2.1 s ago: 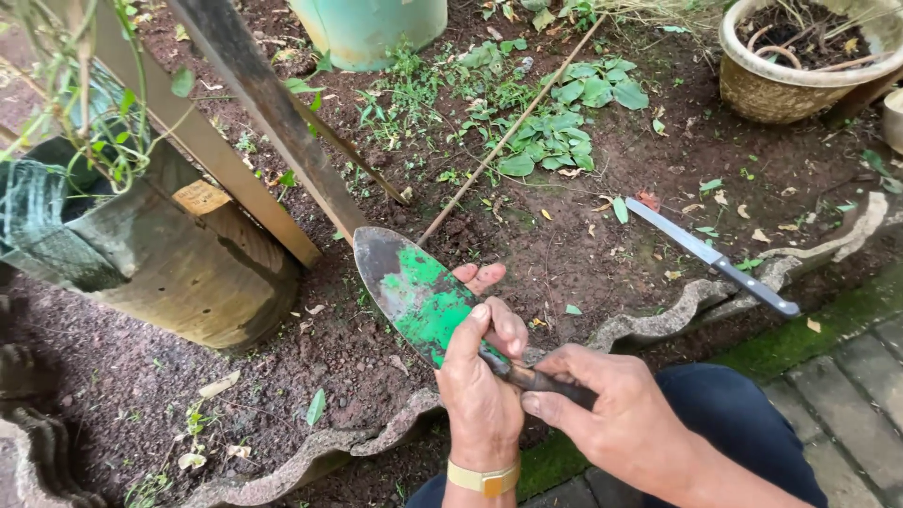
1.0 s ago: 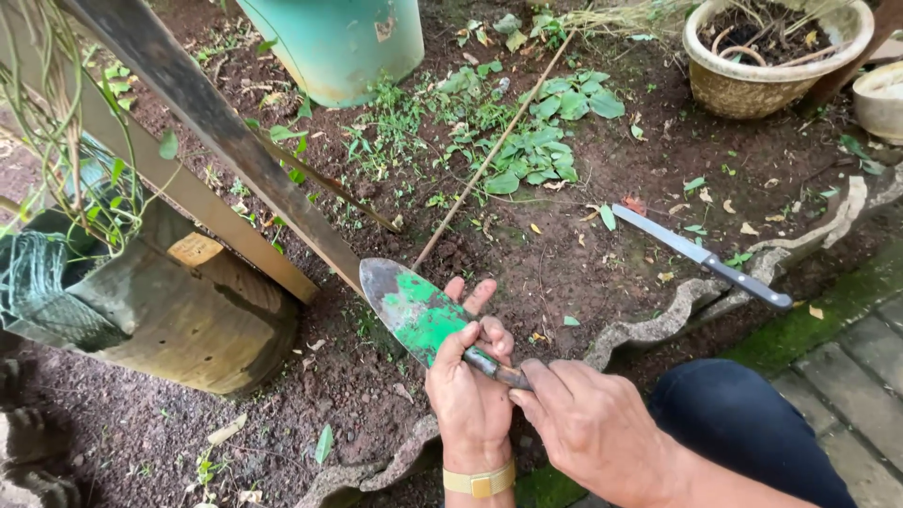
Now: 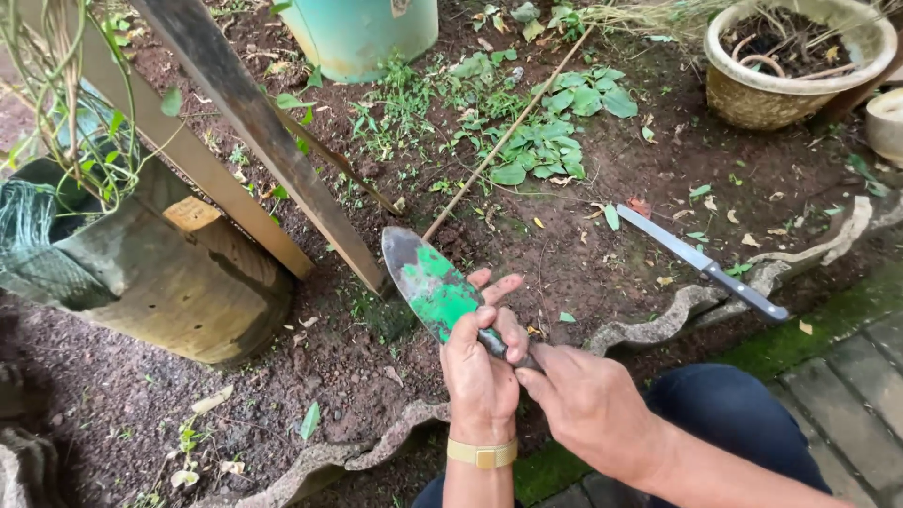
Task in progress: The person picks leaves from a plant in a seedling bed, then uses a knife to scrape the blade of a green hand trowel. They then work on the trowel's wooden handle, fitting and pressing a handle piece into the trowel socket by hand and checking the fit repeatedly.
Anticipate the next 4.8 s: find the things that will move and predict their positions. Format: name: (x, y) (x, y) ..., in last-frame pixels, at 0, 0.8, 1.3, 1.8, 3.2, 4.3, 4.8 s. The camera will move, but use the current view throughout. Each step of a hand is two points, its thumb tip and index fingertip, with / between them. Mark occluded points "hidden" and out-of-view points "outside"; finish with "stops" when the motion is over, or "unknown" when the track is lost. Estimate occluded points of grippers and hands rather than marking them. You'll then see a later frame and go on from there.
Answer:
green hand trowel with wooden handle: (460, 316) (446, 307) (450, 308) (458, 308) (443, 337) (586, 332) (818, 280)
left hand: (484, 309)/(482, 272) (470, 296)/(474, 262) (473, 302)/(486, 261) (482, 293)/(491, 255) (467, 302)/(447, 262) (590, 324)/(600, 304) (606, 322)/(592, 297)
right hand: (524, 384)/(527, 368) (520, 360)/(523, 345) (527, 360)/(518, 365) (532, 353)/(527, 369) (522, 357)/(521, 370) (624, 340)/(597, 266) (767, 278)/(764, 262)

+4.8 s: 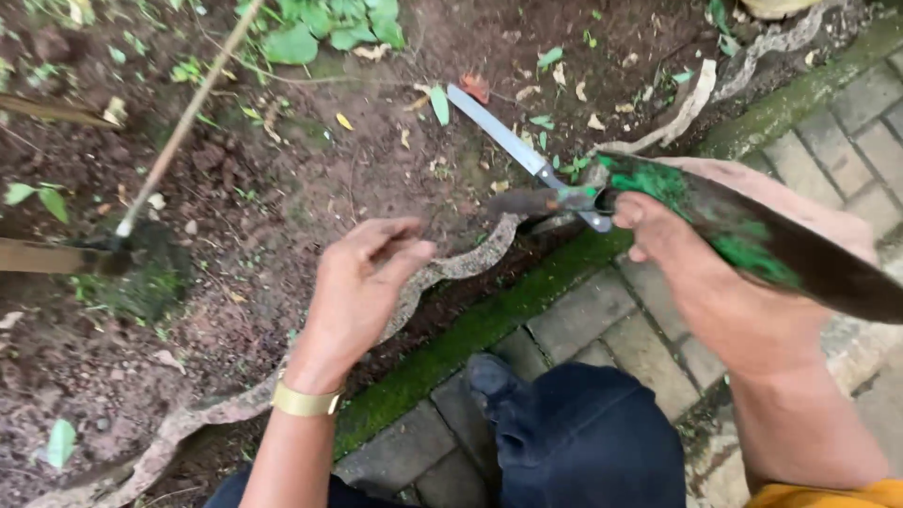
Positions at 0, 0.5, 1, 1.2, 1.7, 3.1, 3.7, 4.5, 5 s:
green hand trowel with wooden handle: (677, 209) (629, 233) (638, 236) (682, 234) (767, 272) (625, 303) (620, 240) (571, 176) (543, 221)
left hand: (436, 259)/(421, 223) (427, 254)/(419, 237) (363, 242)/(353, 219) (354, 244)/(344, 224) (433, 323)/(428, 308) (529, 358)/(520, 359) (573, 303)/(576, 279) (541, 269)/(525, 287) (378, 248)/(363, 217)
right hand: (617, 206)/(614, 182) (615, 228)/(614, 222) (583, 229)/(585, 222) (560, 232)/(565, 224) (759, 262)/(760, 264) (639, 317)/(641, 309) (651, 221)/(634, 240) (595, 117)/(584, 121) (543, 237)/(548, 229)

